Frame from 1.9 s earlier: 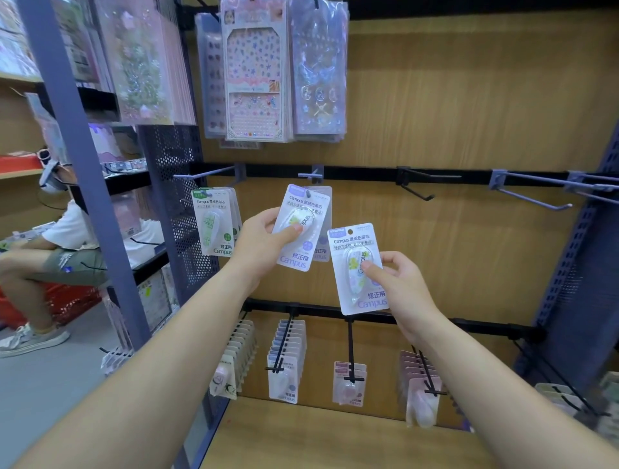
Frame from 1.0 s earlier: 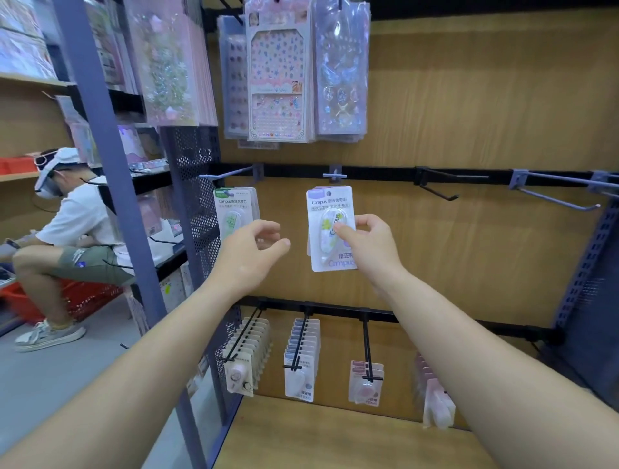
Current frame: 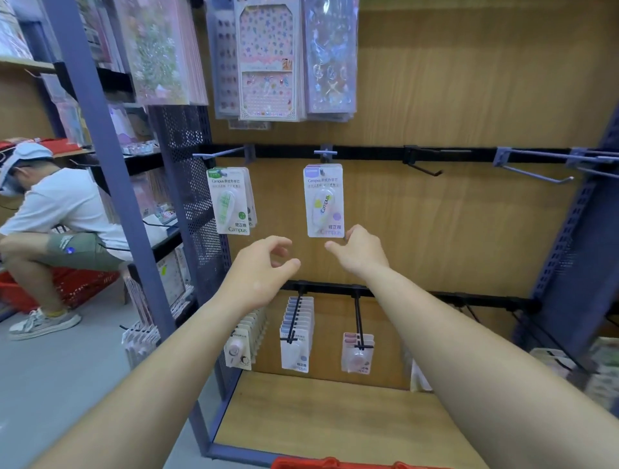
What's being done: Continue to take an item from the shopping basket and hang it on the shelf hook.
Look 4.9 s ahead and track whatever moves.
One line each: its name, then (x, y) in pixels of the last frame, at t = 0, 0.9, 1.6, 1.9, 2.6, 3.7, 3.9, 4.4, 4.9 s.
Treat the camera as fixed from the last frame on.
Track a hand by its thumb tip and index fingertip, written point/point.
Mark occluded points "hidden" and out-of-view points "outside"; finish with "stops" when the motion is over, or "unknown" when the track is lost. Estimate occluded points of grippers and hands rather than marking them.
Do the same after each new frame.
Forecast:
left hand: (297, 257)/(293, 240) outside outside outside outside outside outside outside outside
right hand: (329, 241)/(346, 240) outside outside outside outside outside outside outside outside

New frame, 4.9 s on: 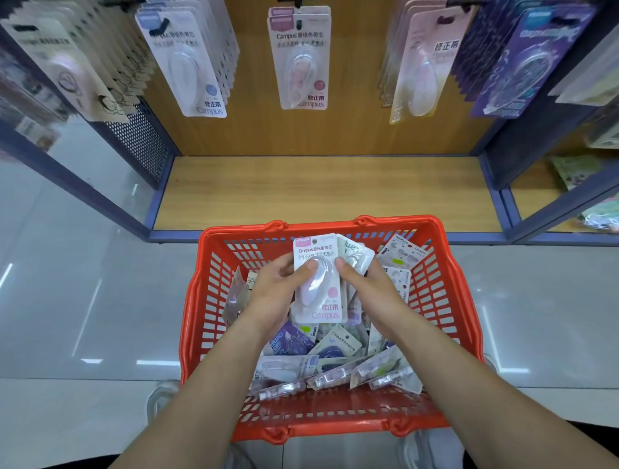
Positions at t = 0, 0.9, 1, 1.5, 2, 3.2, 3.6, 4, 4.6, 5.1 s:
pink correction tape pack: (317, 278) (304, 267) (302, 261) (323, 260) (330, 275) (321, 286) (303, 271) (297, 276) (295, 243) (340, 195)
dark purple correction tape pack with cartoon: hidden (351, 274) (354, 271) (358, 261) (331, 315) (342, 328) (302, 322) (291, 319) (271, 279) (256, 198)
green correction tape pack: (353, 259) (380, 250) (384, 248) (391, 241) (369, 266) hidden hidden hidden hidden hidden
lavender-label correction tape pack: hidden hidden hidden hidden hidden hidden hidden hidden (233, 227) (203, 170)
left hand: (312, 264)/(317, 255) (291, 255)/(272, 234) (293, 257)/(279, 235) (321, 264)/(307, 276) (333, 281)/(316, 285) (313, 280)/(286, 232) (292, 243)/(260, 234) (293, 252)/(242, 231) (281, 227)/(248, 211) (287, 188)/(223, 154)
right hand: (337, 257)/(330, 249) (358, 251)/(359, 248) (363, 249)/(364, 245) (367, 240)/(380, 236) (334, 262)/(351, 256) (329, 299)/(321, 273) (309, 283)/(314, 271) (303, 295)/(311, 268) (300, 250)/(298, 240) (321, 200)/(315, 187)

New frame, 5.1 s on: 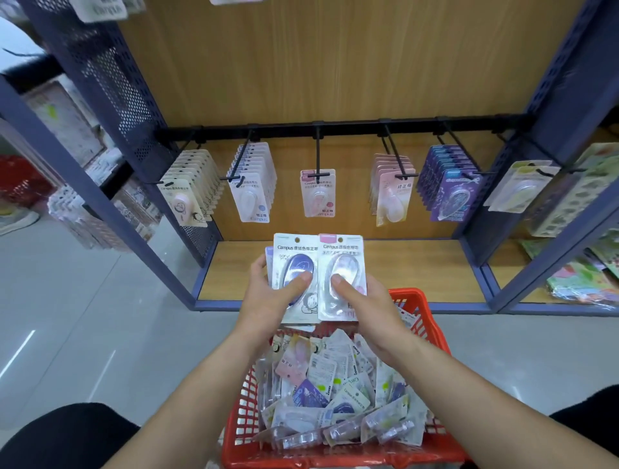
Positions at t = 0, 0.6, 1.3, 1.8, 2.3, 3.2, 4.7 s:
pink correction tape pack: (341, 277) (394, 247) (470, 226) (471, 176) (356, 86) outside outside
dark purple correction tape pack with cartoon: (296, 278) (333, 251) (403, 228) (396, 184) (239, 123) (191, 75) (232, 112)
green correction tape pack: hidden (355, 242) (429, 221) (429, 174) (279, 99) (232, 40) (271, 84)
lavender-label correction tape pack: (270, 263) (309, 230) (380, 206) (369, 164) (192, 100) (132, 45) (186, 91)
left hand: (314, 273)/(277, 253) (347, 255)/(318, 220) (418, 231)/(387, 197) (417, 183)/(377, 153) (263, 123)/(211, 81) (218, 68)/(147, 22) (246, 104)/(207, 80)
right hand: (332, 279)/(328, 271) (394, 251)/(390, 241) (474, 230)/(477, 222) (475, 186)/(481, 175) (366, 91)/(365, 81) outside outside

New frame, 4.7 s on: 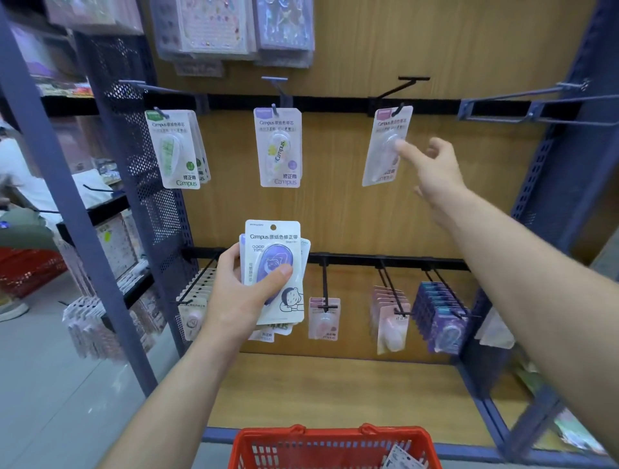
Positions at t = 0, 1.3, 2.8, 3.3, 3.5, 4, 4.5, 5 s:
pink correction tape pack: (387, 146) (327, 338) hidden hidden hidden (324, 317) stops
dark purple correction tape pack with cartoon: (274, 271) (261, 340) (343, 336) (328, 319) (296, 288) (308, 232) (394, 148) (396, 146)
green correction tape pack: (306, 253) (284, 330) (310, 348) (289, 328) (250, 306) (220, 274) (273, 208) (296, 205)
lavender-label correction tape pack: (243, 255) (238, 327) (291, 327) hidden hidden hidden (246, 185) (271, 182)
left hand: (288, 269)/(257, 245) (271, 342)/(246, 315) (319, 342)/(302, 314) (289, 310)/(286, 287) (251, 290)/(255, 267) (216, 259)/(210, 238) (271, 192)/(259, 173) (296, 188)/(280, 170)
right hand: (395, 142)/(430, 140) (328, 346)/(326, 336) (348, 351)/(352, 347) (330, 329)/(332, 321) (298, 298)/(303, 290) (311, 243)/(321, 236) (400, 158)/(409, 148) (406, 152)/(408, 145)

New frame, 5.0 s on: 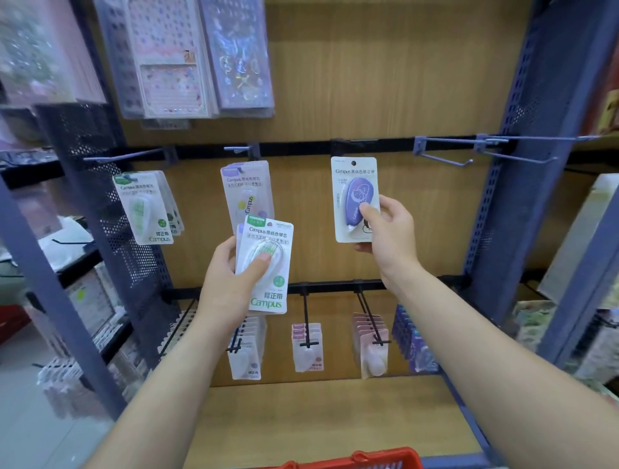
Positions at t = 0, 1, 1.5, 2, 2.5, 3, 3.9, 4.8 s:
green correction tape pack: (266, 264) (277, 261) (278, 259) (292, 255) (324, 286) (315, 357) (252, 395) (134, 211)
lavender-label correction tape pack: (240, 245) (252, 238) (256, 237) (268, 233) (292, 273) (278, 356) (210, 396) (90, 277)
left hand: (264, 249)/(248, 231) (277, 247)/(264, 232) (279, 247)/(268, 232) (294, 245)/(281, 230) (324, 284)/(301, 261) (299, 364)/(286, 338) (218, 393)/(212, 371) (86, 287)/(73, 264)
right hand: (364, 204)/(365, 197) (366, 199)/(373, 194) (367, 202)/(372, 198) (352, 211)/(369, 211) (333, 282)/(336, 277) (324, 344)/(319, 333) (258, 376)/(255, 367) (134, 198)/(143, 197)

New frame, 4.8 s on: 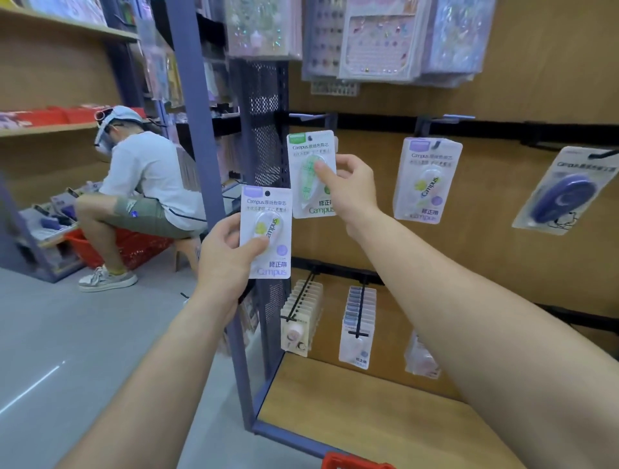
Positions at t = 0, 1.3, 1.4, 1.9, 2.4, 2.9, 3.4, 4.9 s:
lavender-label correction tape pack: (266, 232) (436, 186) (437, 181) (425, 182) (429, 181) hidden hidden hidden
left hand: (264, 242)/(254, 217) (385, 221)/(384, 209) (386, 221)/(385, 209) (381, 223)/(380, 210) (412, 388)/(398, 361) outside outside outside
right hand: (318, 160)/(323, 161) (450, 183)/(449, 171) (452, 176)/(452, 165) (438, 178)/(437, 179) (447, 390)/(458, 380) outside outside outside

